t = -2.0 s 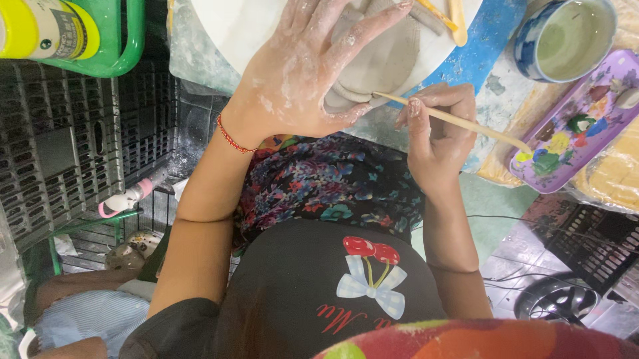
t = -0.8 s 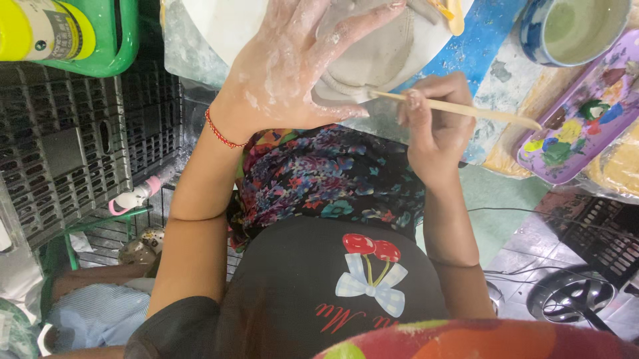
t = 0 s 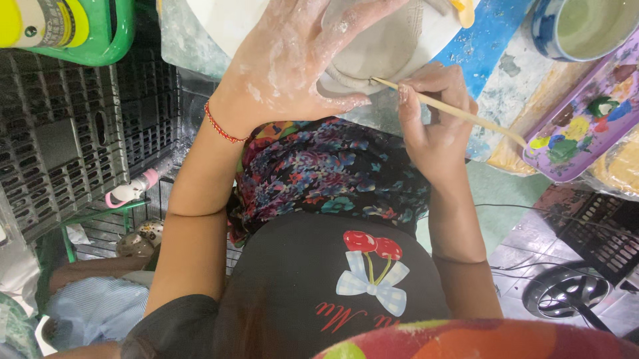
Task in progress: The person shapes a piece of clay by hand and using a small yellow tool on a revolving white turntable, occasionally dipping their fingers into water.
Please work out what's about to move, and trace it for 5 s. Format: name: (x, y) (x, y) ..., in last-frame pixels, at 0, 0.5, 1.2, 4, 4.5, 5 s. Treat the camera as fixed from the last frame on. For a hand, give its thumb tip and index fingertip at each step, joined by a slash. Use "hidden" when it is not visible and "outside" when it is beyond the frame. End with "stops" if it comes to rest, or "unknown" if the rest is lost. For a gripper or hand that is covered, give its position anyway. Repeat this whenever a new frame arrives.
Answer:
wooden modeling knife: (449, 110) (476, 107) (492, 124) (530, 103) (497, 117) (497, 117)
round white turntable: (332, 2) (332, 2) (332, 2) (332, 2) outside outside
apple-shaped clay slab: (377, 42) (377, 42) (377, 42) (377, 42) (399, 7) (368, 20)
left hand: (346, 97)/(357, 10) (348, 110)/(384, 41) (399, 142)/(417, 126) outside outside outside
right hand: (404, 85)/(414, 93) (433, 90)/(439, 96) (461, 105)/(456, 119) (515, 106)/(517, 75) outside (456, 26)/(468, 7)

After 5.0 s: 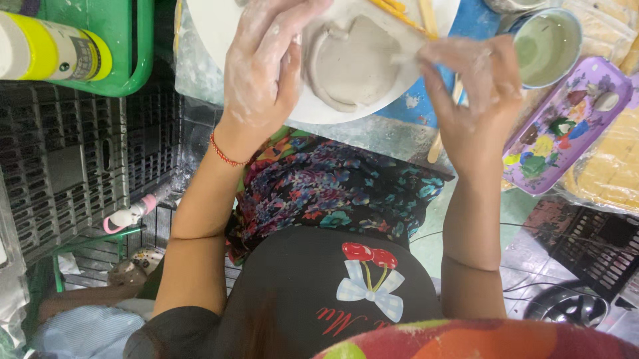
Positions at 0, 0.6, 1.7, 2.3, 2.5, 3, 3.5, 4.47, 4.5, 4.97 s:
short gray clay coil: (409, 56) (370, 106) (373, 120) (385, 132) (390, 136) (366, 96) (341, 53) (327, 68) (327, 65) (329, 52)
small gray clay bit: hidden hidden hidden hidden hidden hidden hidden (375, 102) (374, 104) (358, 104)
round white turntable: (321, 22) (333, 33) stops
left hand: (295, 38)/(321, 3) (350, 115)/(360, 78) (356, 129)/(360, 103) (373, 136)/(381, 117) (376, 138)/(384, 120) (306, 82)/(303, 64) (324, 68)/(321, 45) (331, 80)/(330, 57) (329, 73)/(327, 50) (331, 59)/(332, 37)
right hand: (426, 67)/(433, 54) (383, 111)/(389, 99) (383, 118)/(393, 107) (390, 131)/(409, 123) (389, 134)/(410, 125) (396, 88)/(406, 74) (361, 71)/(370, 38) (373, 109)/(382, 95) (372, 111)/(382, 96) (356, 113)/(362, 101)

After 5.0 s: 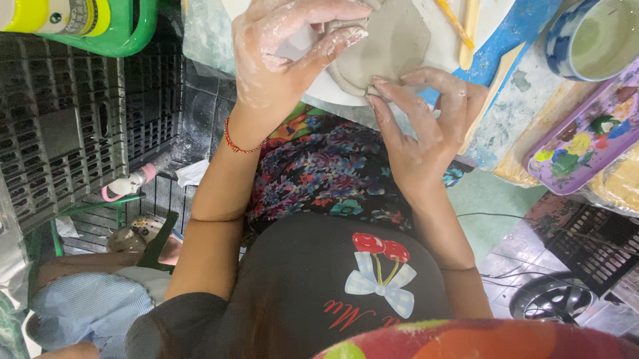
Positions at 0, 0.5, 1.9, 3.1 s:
small gray clay bit: (376, 89) (371, 91) (393, 87) (391, 95)
left hand: (353, 35)/(357, 9) (352, 32)/(357, 10) (326, 15)/(311, 0) (349, 96)/(350, 84)
right hand: (373, 99)/(382, 86) (370, 100)/(380, 84) (391, 92)/(402, 88) (391, 100)/(399, 94)

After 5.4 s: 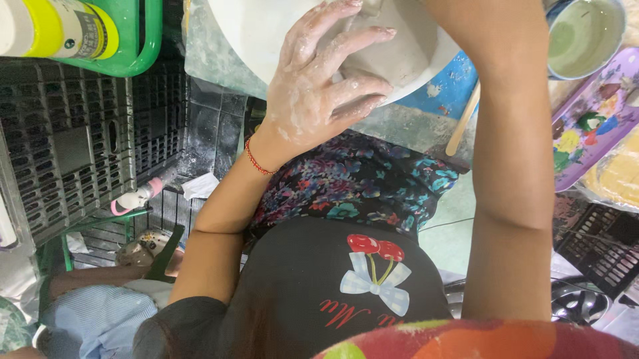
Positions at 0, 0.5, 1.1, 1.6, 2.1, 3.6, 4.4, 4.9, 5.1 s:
small yellow sculpting tool: hidden (460, 15) (465, 113) (422, 131) (412, 130) (402, 125) (402, 125) (427, 129) (438, 129)
left hand: (358, 105)/(371, 93) (372, 103)/(376, 92) (372, 96)/(389, 80) (364, 96)/(386, 77) (364, 94)/(386, 76) (367, 93)/(392, 74) (366, 94)/(393, 74) (380, 97)/(400, 70) (393, 109)/(402, 81)

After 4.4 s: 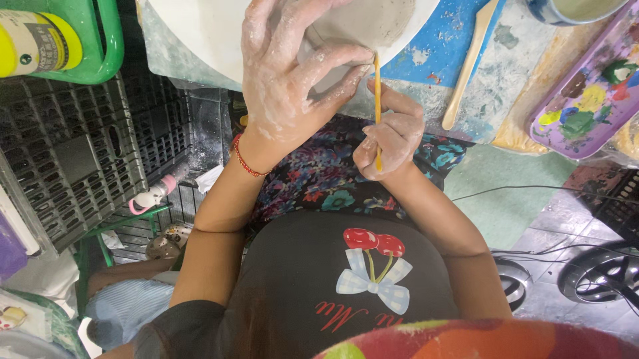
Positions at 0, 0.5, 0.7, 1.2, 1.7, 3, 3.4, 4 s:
small yellow sculpting tool: (377, 110) (399, 114) (406, 115) (397, 119) outside hidden outside outside
short gray clay coil: hidden hidden hidden (267, 18) (267, 18) (248, 5) outside hidden
left hand: (337, 78)/(360, 53) (351, 80)/(365, 49) (365, 93)/(366, 62) (342, 97)/(344, 77) (237, 5)/outside (248, 14)/outside (244, 15)/outside (338, 134)/(334, 111)
right hand: (366, 129)/(374, 126) (390, 138)/(398, 128) (412, 144)/(413, 128) (422, 130)/(416, 129) outside unknown

